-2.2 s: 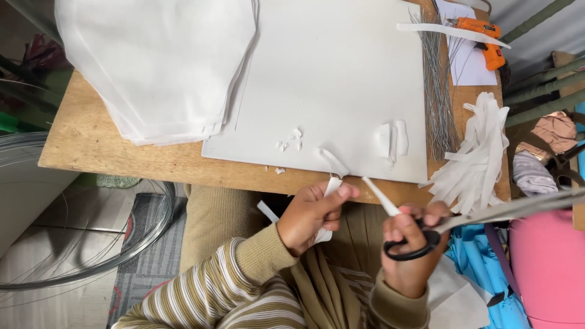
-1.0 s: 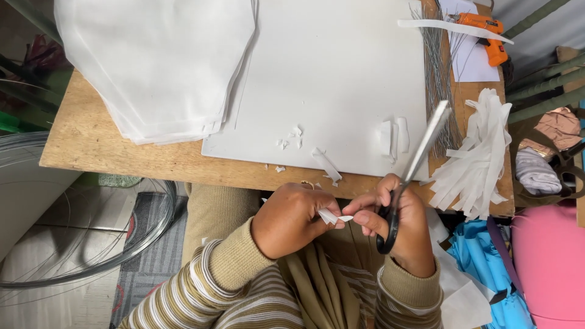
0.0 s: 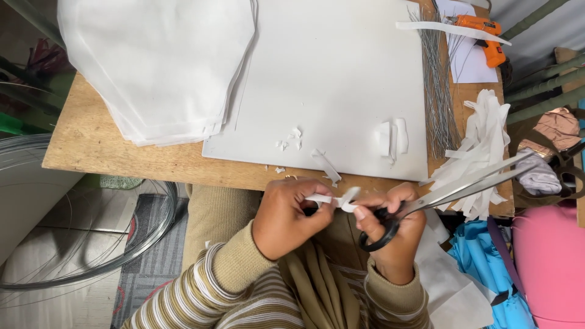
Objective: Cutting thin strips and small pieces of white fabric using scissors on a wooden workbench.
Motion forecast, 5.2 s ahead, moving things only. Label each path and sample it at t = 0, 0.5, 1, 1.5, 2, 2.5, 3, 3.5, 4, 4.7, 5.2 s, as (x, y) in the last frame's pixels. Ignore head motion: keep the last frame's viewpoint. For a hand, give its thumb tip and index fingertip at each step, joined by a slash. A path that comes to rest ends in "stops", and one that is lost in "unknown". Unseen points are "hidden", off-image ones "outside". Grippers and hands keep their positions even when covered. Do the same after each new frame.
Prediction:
black-handled scissors: (420, 203) (462, 201) (424, 200) (422, 190) (424, 200) (418, 204) (470, 261) (428, 220) (441, 213) (426, 217) (414, 210)
thin white fabric strip: (336, 200) (352, 187) (339, 209) (340, 204) (329, 203) (336, 203) (333, 203) (335, 209) (339, 217) (338, 210) (332, 202)
left hand: (334, 201)/(336, 202) (327, 195)/(327, 194) (356, 216)/(355, 209) (349, 204)/(350, 211) (339, 207)/(346, 202) (339, 201)/(336, 212) (273, 153)/(278, 164) (335, 205)/(343, 208) (328, 201)/(351, 208) (341, 204)/(361, 197) (337, 200)/(346, 217)
right hand: (361, 207)/(394, 211) (403, 205)/(433, 207) (358, 213)/(394, 212) (362, 214)/(390, 207) (367, 213)/(395, 212) (352, 213)/(388, 212) (415, 287)/(437, 269) (363, 226)/(389, 219) (370, 222)/(406, 218) (348, 210)/(388, 213) (342, 202)/(378, 203)

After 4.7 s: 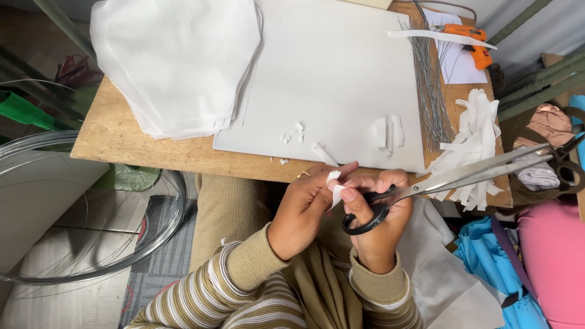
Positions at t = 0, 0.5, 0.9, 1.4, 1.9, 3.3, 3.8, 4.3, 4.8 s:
black-handled scissors: (416, 189) (406, 185) (404, 191) (402, 217) (383, 200) (402, 172) (404, 159) (409, 153) (346, 186)
thin white fabric strip: (335, 187) (330, 182) (334, 185) (337, 190) (334, 200) (346, 187) (342, 182) (353, 176) (336, 143)
left hand: (338, 179)/(356, 175) (335, 181)/(344, 197) (340, 192)/(344, 209) (333, 199)/(345, 215) (334, 209)/(339, 219) (344, 190)/(345, 206) (341, 181)/(341, 204) (345, 172)/(348, 194) (330, 144)/(336, 167)
right hand: (344, 187)/(382, 190) (339, 181)/(373, 182) (337, 184)/(373, 182) (338, 192)/(380, 194) (335, 204)/(366, 198) (345, 177)/(378, 176) (347, 182)/(374, 175) (354, 179)/(379, 167) (328, 221)/(330, 203)

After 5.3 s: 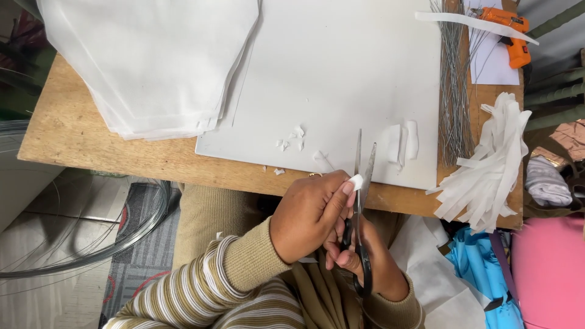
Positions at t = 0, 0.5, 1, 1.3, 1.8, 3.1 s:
black-handled scissors: (358, 208) (361, 209) (362, 213) (361, 217) (364, 224) (356, 233)
thin white fabric strip: (356, 182) (358, 183) (357, 187) (356, 192) (360, 200) (345, 214)
left hand: (351, 184)/(346, 210) (353, 185)/(347, 209) (353, 185)/(337, 211) (353, 189)/(335, 213) (354, 198)/(335, 217) (345, 213)/(329, 232)
right hand: (340, 257)/(336, 237) (341, 256)/(337, 240) (345, 260)/(348, 244) (348, 267)/(352, 250) (360, 279)/(349, 251) (347, 286)/(359, 267)

